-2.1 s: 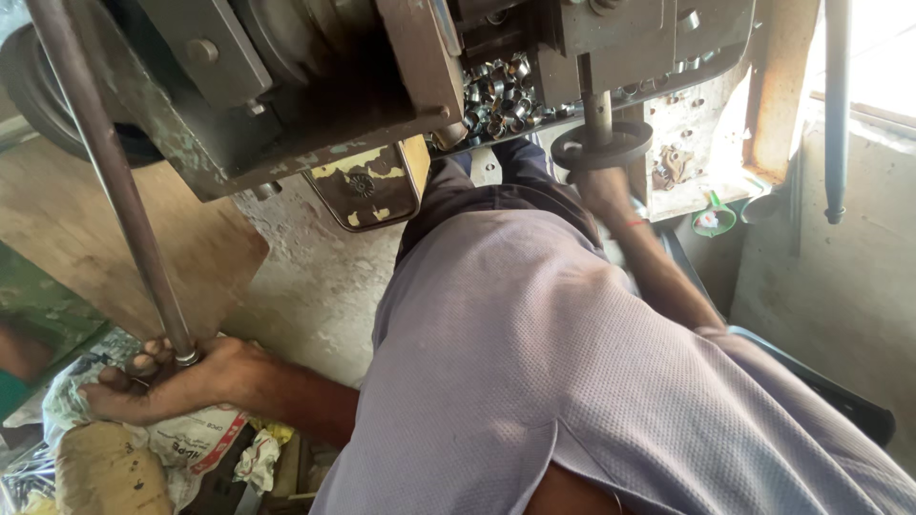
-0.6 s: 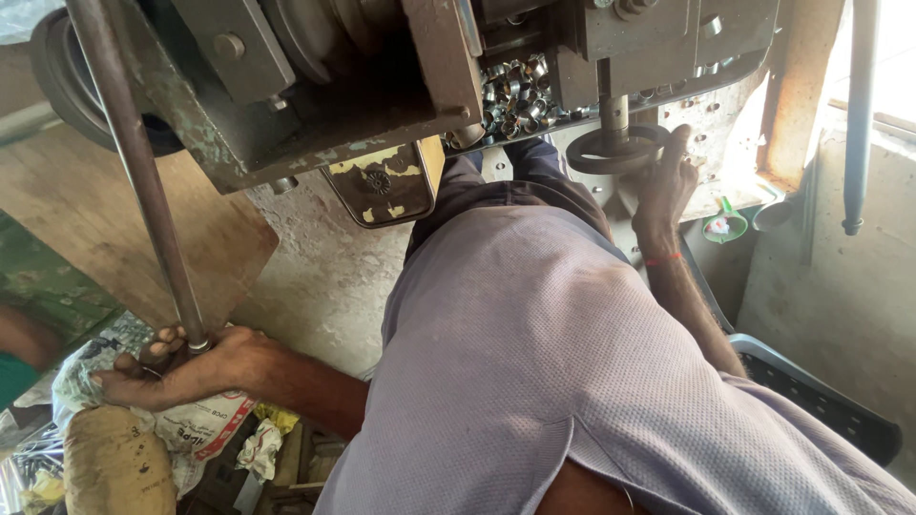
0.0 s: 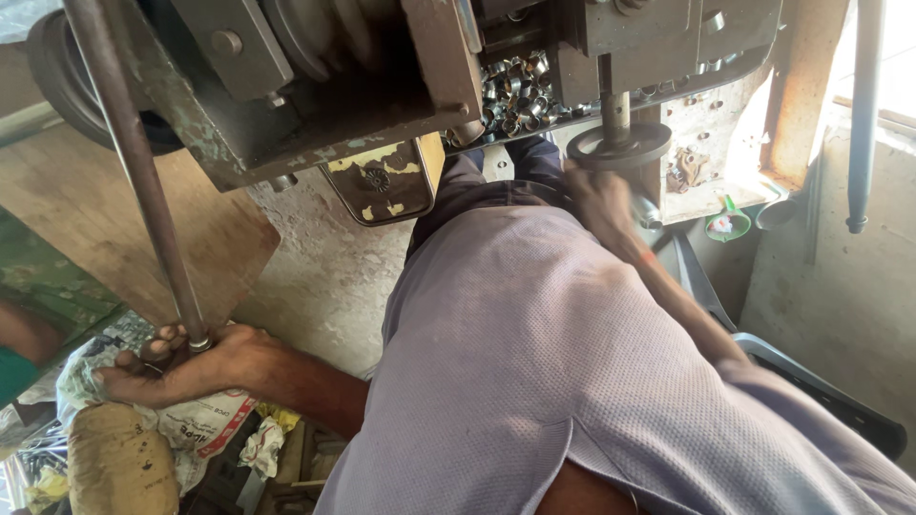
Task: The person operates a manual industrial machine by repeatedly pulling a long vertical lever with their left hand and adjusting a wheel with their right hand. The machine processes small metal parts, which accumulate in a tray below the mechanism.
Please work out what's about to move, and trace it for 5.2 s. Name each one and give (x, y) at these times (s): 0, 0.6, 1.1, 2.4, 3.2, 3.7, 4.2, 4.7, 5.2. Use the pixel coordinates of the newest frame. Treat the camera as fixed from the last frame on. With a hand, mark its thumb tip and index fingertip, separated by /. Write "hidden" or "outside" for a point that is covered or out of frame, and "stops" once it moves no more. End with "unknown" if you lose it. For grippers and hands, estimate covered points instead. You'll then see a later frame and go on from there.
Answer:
left hand: (96, 384)/(129, 358) (114, 381)/(143, 358) (96, 387)/(120, 356) (94, 383)/(123, 356) (96, 381)/(127, 359) (96, 380)/(126, 359) (98, 382)/(125, 356) (98, 378)/(128, 357) (96, 385)/(124, 357)
right hand: (589, 165)/(584, 173) (602, 150)/(601, 137) (635, 140)/(625, 140) (614, 145)/(622, 149) (609, 168)/(597, 167) (658, 138)/(627, 157) (681, 132)/(638, 166) (647, 166)/(634, 174) (582, 171)/(568, 146)

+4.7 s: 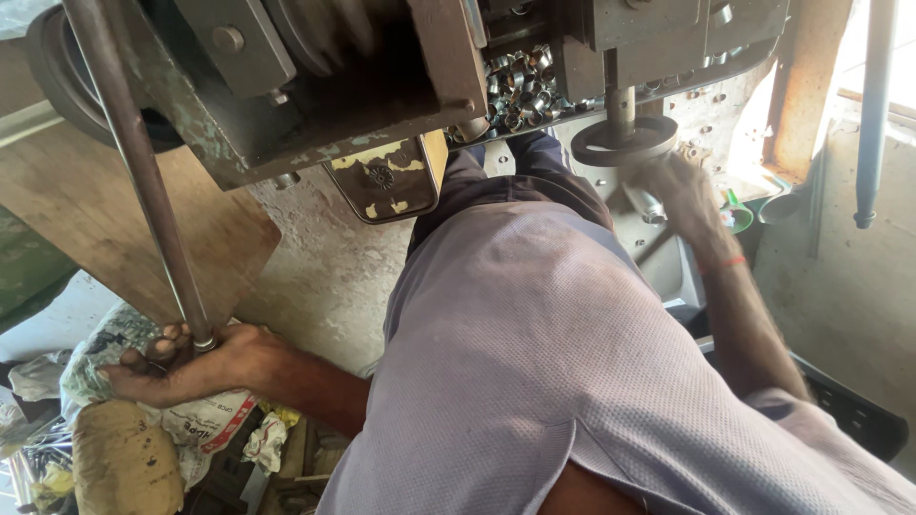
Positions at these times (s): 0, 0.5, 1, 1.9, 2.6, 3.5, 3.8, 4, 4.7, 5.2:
right hand: (651, 167)/(638, 174) (586, 171)/(572, 147) (582, 169)/(575, 181) (602, 161)/(590, 176) (612, 151)/(600, 142) (690, 124)/(638, 143) (709, 124)/(661, 172) (697, 123)/(656, 167) (571, 178)/(570, 178) (626, 174)/(611, 174)

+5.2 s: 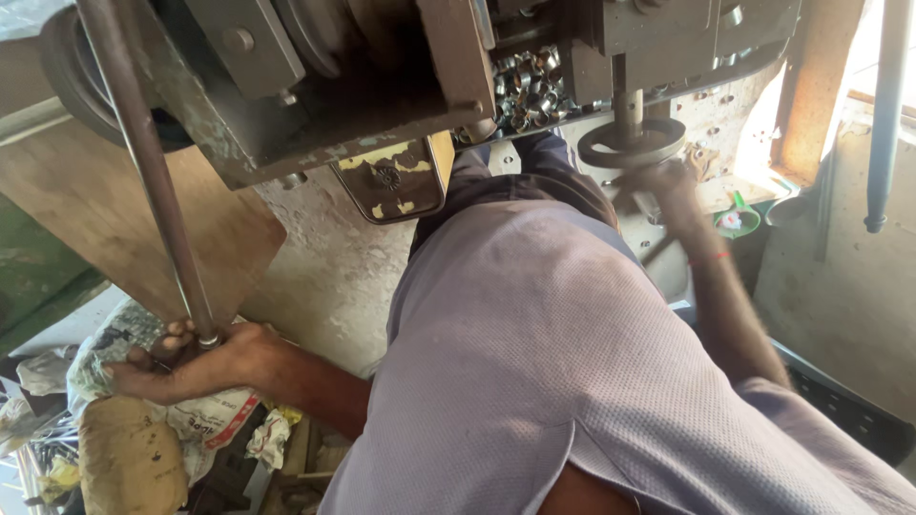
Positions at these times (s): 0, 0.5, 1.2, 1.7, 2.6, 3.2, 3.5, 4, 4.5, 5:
right hand: (634, 172)/(619, 172) (691, 126)/(645, 136) (583, 162)/(584, 161) (578, 170)/(585, 165) (657, 141)/(626, 149) (710, 122)/(665, 160) (589, 153)/(598, 153) (612, 151)/(608, 140) (650, 143)/(641, 137) (711, 118)/(654, 134)

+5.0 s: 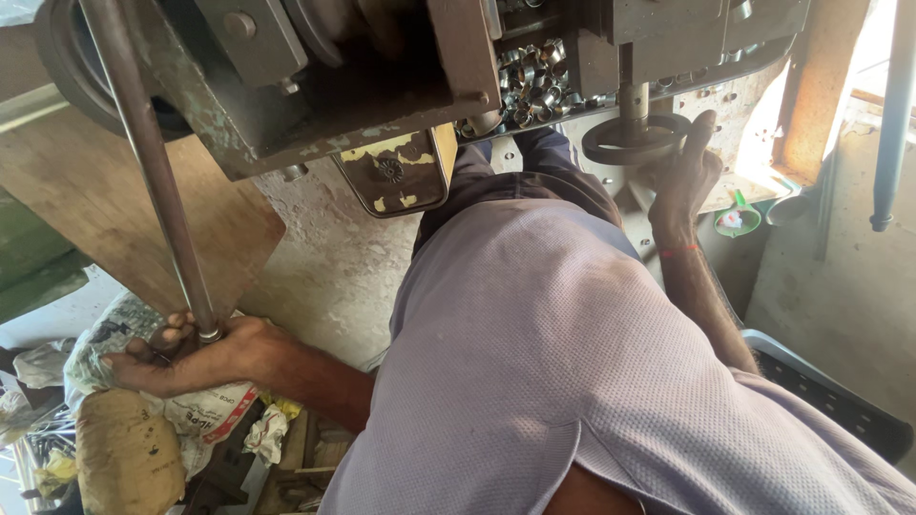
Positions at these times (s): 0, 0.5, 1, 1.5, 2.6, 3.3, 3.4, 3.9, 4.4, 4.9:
right hand: (714, 116)/(657, 132) (708, 132)/(664, 175) (648, 173)/(635, 176) (593, 170)/(588, 146) (720, 113)/(662, 161) (612, 191)/(598, 181) (579, 170)/(578, 150) (635, 168)/(618, 173) (696, 121)/(645, 137) (690, 130)/(646, 146)

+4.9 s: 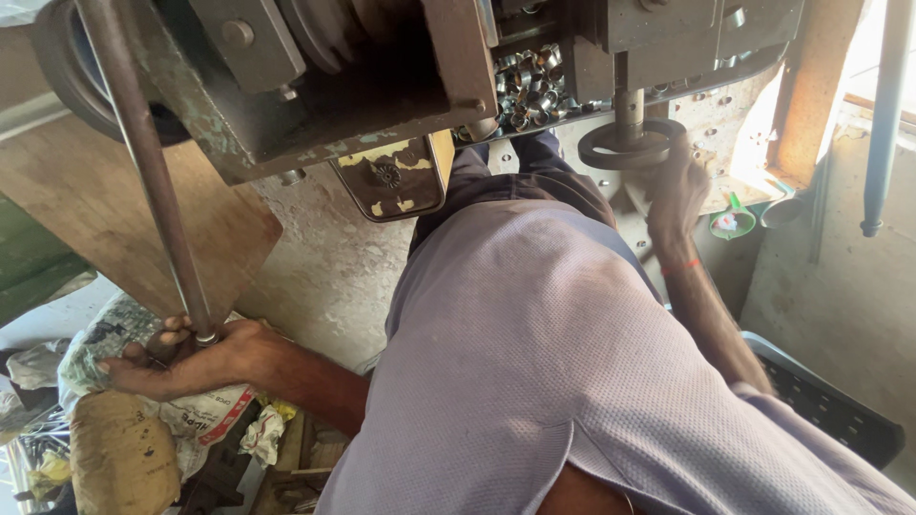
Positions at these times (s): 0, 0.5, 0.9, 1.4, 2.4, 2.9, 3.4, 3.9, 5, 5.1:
right hand: (685, 136)/(642, 151) (638, 182)/(622, 187) (603, 137)/(610, 136) (594, 165)/(596, 149) (636, 151)/(618, 163) (602, 196)/(592, 196) (589, 188)/(583, 183) (651, 144)/(619, 168) (653, 167)/(633, 163) (600, 183)/(593, 196)

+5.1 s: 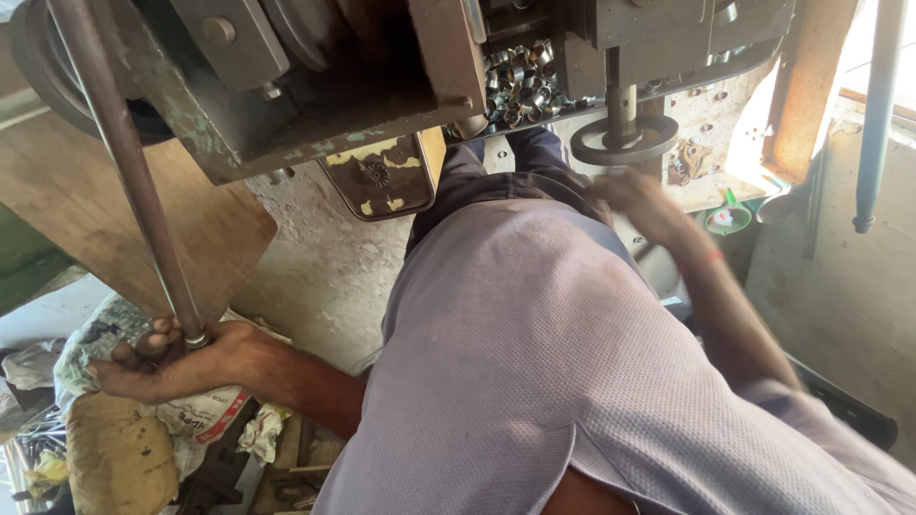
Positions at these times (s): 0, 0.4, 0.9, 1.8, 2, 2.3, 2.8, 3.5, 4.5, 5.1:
right hand: (598, 178)/(591, 190) (591, 145)/(590, 124) (581, 169)/(577, 171) (610, 158)/(602, 178) (614, 142)/(613, 148) (574, 176)/(580, 182) (604, 166)/(601, 162) (705, 124)/(647, 147) (619, 178)/(606, 182) (615, 169)/(607, 173)

